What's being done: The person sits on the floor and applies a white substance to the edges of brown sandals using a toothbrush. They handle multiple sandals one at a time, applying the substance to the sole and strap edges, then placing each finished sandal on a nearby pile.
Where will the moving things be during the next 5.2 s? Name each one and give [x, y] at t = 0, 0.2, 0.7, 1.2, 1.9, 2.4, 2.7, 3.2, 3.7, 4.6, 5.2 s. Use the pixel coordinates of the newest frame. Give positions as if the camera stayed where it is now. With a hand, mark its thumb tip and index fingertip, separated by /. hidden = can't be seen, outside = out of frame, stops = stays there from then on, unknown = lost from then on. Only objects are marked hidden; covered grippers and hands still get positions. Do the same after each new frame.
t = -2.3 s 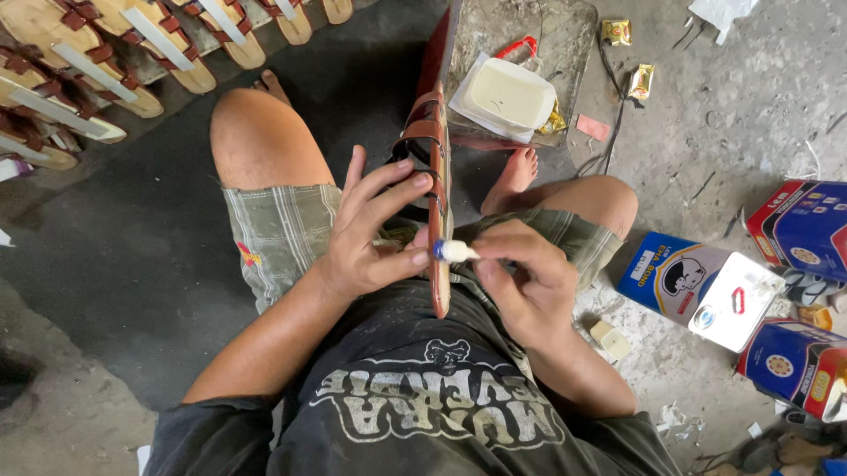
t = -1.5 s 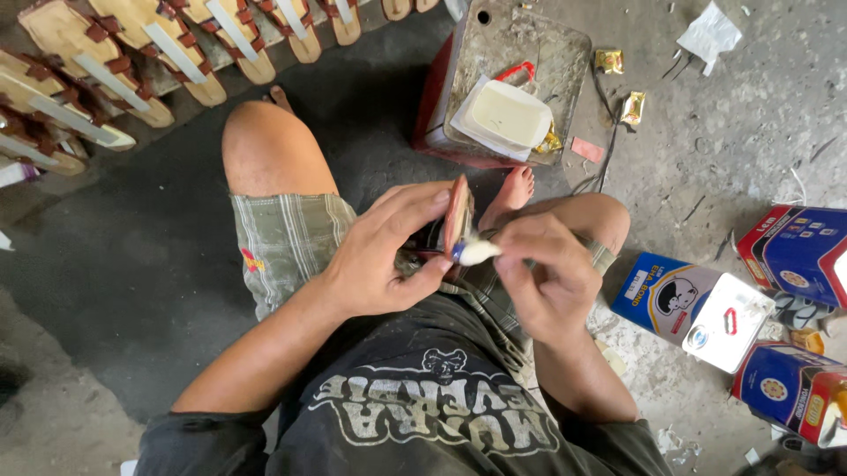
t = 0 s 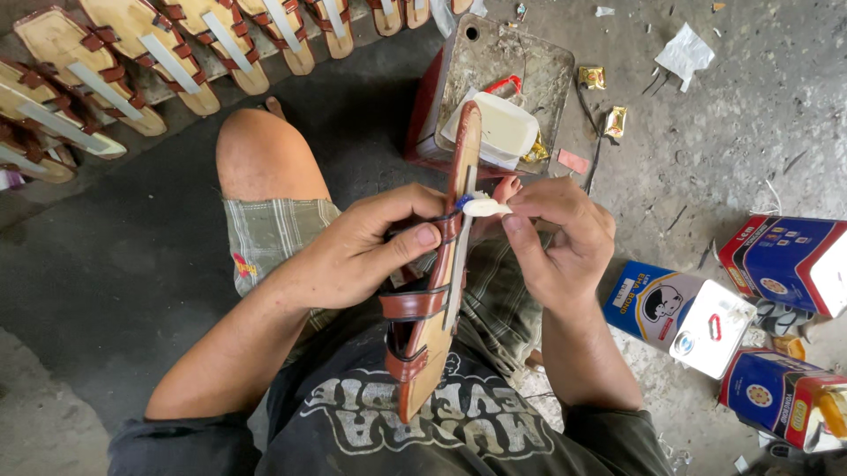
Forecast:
blue and white toothbrush: [506, 209] [503, 215] [499, 237] [503, 227] [499, 266] [531, 137] [537, 139] [487, 254] [470, 279] [473, 269] [471, 285]
brown strapped sandal: [439, 264] [437, 266] [441, 266] [444, 262] [440, 225] [412, 258] [405, 236] [417, 203] stops
left hand: [430, 233]/[452, 225] [434, 237]/[455, 225] [436, 222]/[455, 221] [432, 228]/[447, 222] [436, 228]/[443, 212] [395, 205]/[418, 204] [379, 191]/[397, 198] [395, 194]/[403, 192] [402, 197]/[411, 192] [401, 193]/[410, 190] [400, 184]/[411, 182]
right hand: [511, 212]/[520, 208] [511, 216]/[520, 210] [500, 236]/[511, 233] [510, 225]/[519, 224] [504, 264]/[513, 254] [525, 137]/[525, 129] [521, 136]/[521, 134] [495, 258]/[498, 248] [476, 274]/[484, 267] [478, 267]/[486, 261] [478, 278]/[482, 272]

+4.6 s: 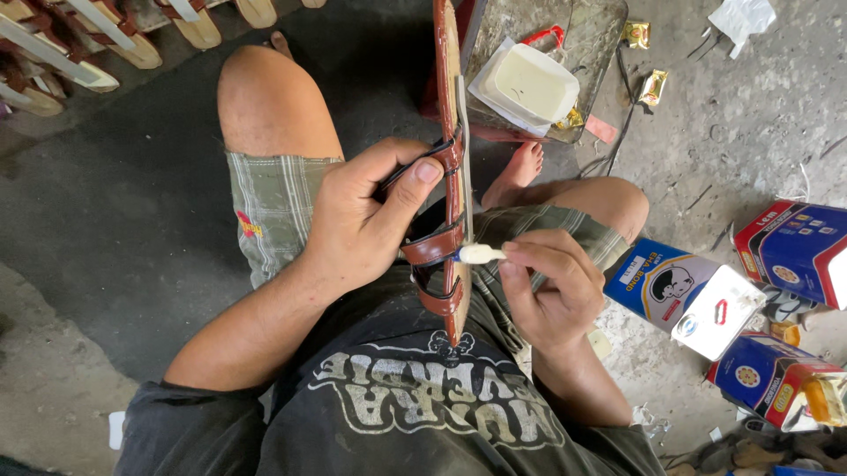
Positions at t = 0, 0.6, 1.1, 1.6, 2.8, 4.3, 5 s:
blue and white toothbrush: [500, 255] [496, 273] [499, 284] [485, 268] [690, 139] [569, 192] [560, 186]
brown strapped sandal: [447, 178] [444, 180] [441, 182] [448, 179] [457, 172] outside outside
left hand: [431, 167]/[439, 164] [431, 157]/[442, 155] [424, 152]/[436, 155] [420, 156]/[431, 156] [394, 303]/[383, 261] [37, 116]/outside [28, 110]/outside
right hand: [505, 253]/[515, 248] [503, 265]/[511, 260] [500, 276]/[510, 273] [490, 264]/[496, 255] [520, 230]/[581, 143] [542, 187]/[552, 199] [528, 186]/[541, 195]

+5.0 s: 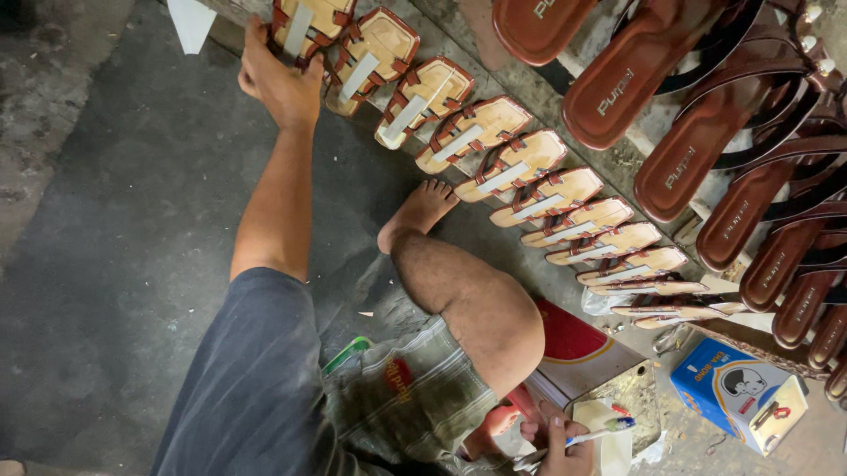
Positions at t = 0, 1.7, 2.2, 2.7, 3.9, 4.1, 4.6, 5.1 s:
blue and white toothbrush: [582, 438] [564, 397] [601, 423] outside [650, 428] [647, 461] outside outside
brown strapped sandal: [307, 21] [363, 49] stops
brown strapped sandal: hidden hidden [538, 220] [618, 438] [602, 436] [609, 442] [640, 450] [638, 459]
right hand: [560, 417]/[563, 430] [536, 384]/[537, 392] [572, 417]/[584, 427] outside [652, 443]/[651, 427] outside/[650, 463] outside outside

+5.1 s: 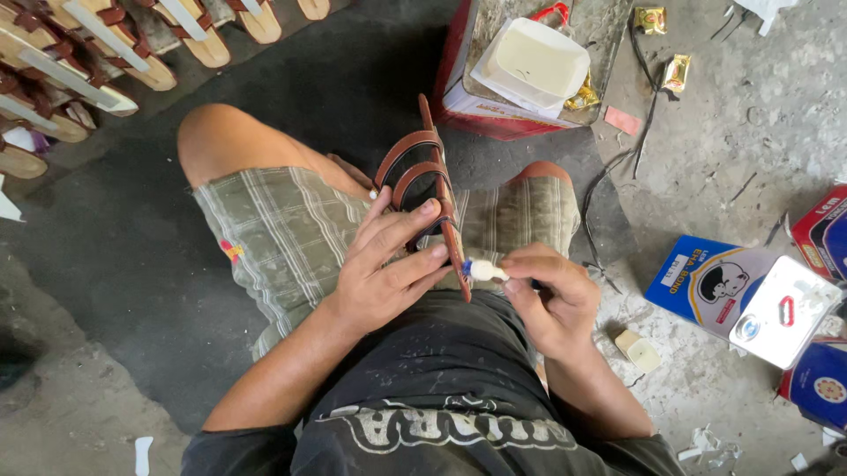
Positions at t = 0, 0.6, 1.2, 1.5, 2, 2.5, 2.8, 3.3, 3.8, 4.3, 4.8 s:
blue and white toothbrush: [504, 275] [500, 254] [504, 256] [513, 260] [520, 256] [527, 234] [463, 218] [555, 90] [586, 103] [503, 215] [507, 218]
brown strapped sandal: [438, 196] [455, 233] [460, 246] [465, 248] [471, 275] [448, 254] [431, 278] [404, 267] [411, 263] [457, 265] [456, 269]
left hand: [450, 269]/[445, 252] [458, 292]/[449, 241] [469, 311]/[450, 207] [471, 312]/[451, 196] [463, 311]/[460, 178] [406, 224]/[423, 155] [376, 213]/[419, 165] [351, 185]/[433, 197] [359, 196]/[393, 163] [437, 225]/[436, 159] [442, 234]/[439, 165]
right hand: [510, 271]/[509, 262] [506, 261]/[506, 250] [507, 259]/[512, 250] [517, 260]/[521, 253] [524, 255]/[529, 249] [529, 242]/[527, 230] [480, 217]/[475, 206] [555, 101]/[555, 89] [570, 101]/[571, 94] [508, 224]/[511, 212] [519, 220]/[520, 212]

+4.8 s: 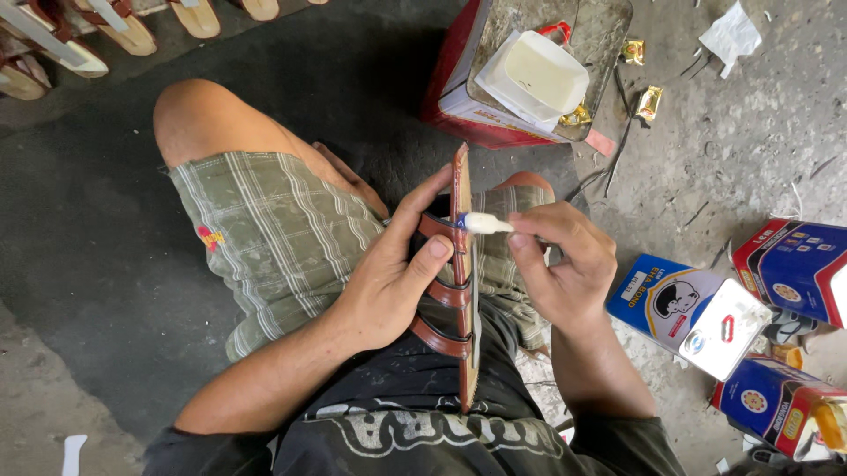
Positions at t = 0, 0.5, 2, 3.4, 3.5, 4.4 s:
blue and white toothbrush: [508, 227] [517, 245] [508, 287] [524, 311] [539, 290] [492, 221]
brown strapped sandal: [459, 278] [459, 275] [456, 268] [401, 209] [415, 194] [447, 172]
left hand: [449, 242]/[445, 170] [450, 238]/[443, 165] [442, 260]/[429, 162] [368, 221]/[356, 113] [365, 202]/[356, 113] [400, 245]/[457, 248]
right hand: [520, 231]/[522, 223] [523, 246]/[527, 240] [514, 279]/[520, 269] [489, 323]/[474, 286] [488, 307]/[474, 281] [498, 223]/[502, 219]

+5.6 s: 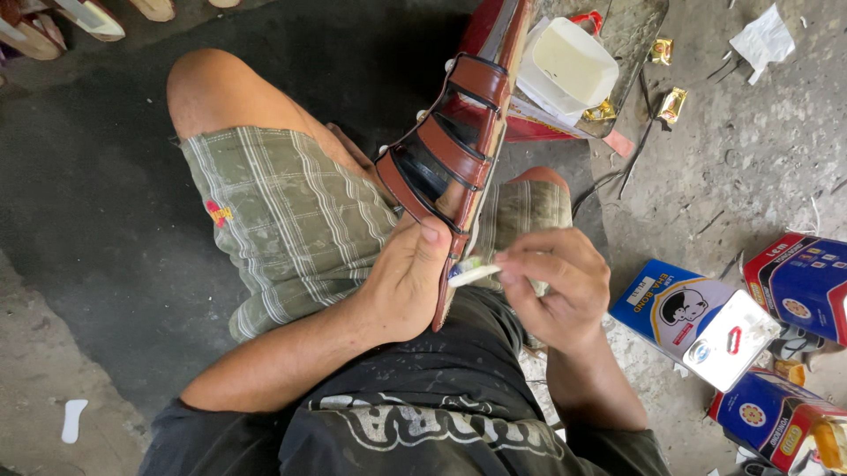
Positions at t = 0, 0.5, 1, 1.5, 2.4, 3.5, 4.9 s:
blue and white toothbrush: [498, 268] [507, 259] [503, 247] [547, 271] [579, 92] [491, 250] [562, 185]
brown strapped sandal: [466, 161] [466, 160] [467, 171] [473, 154] [417, 180] [439, 163] [483, 254]
left hand: [430, 229]/[454, 269] [433, 226]/[457, 252] [418, 216]/[472, 248] [458, 218]/[462, 184] [436, 210]/[387, 157] [446, 213]/[445, 209] [477, 264]/[506, 176]
right hand: [507, 259]/[510, 254] [517, 255]/[519, 252] [510, 243]/[515, 240] [515, 208]/[543, 214] [572, 91]/[568, 84] [491, 259]/[492, 243] [557, 192]/[571, 177]

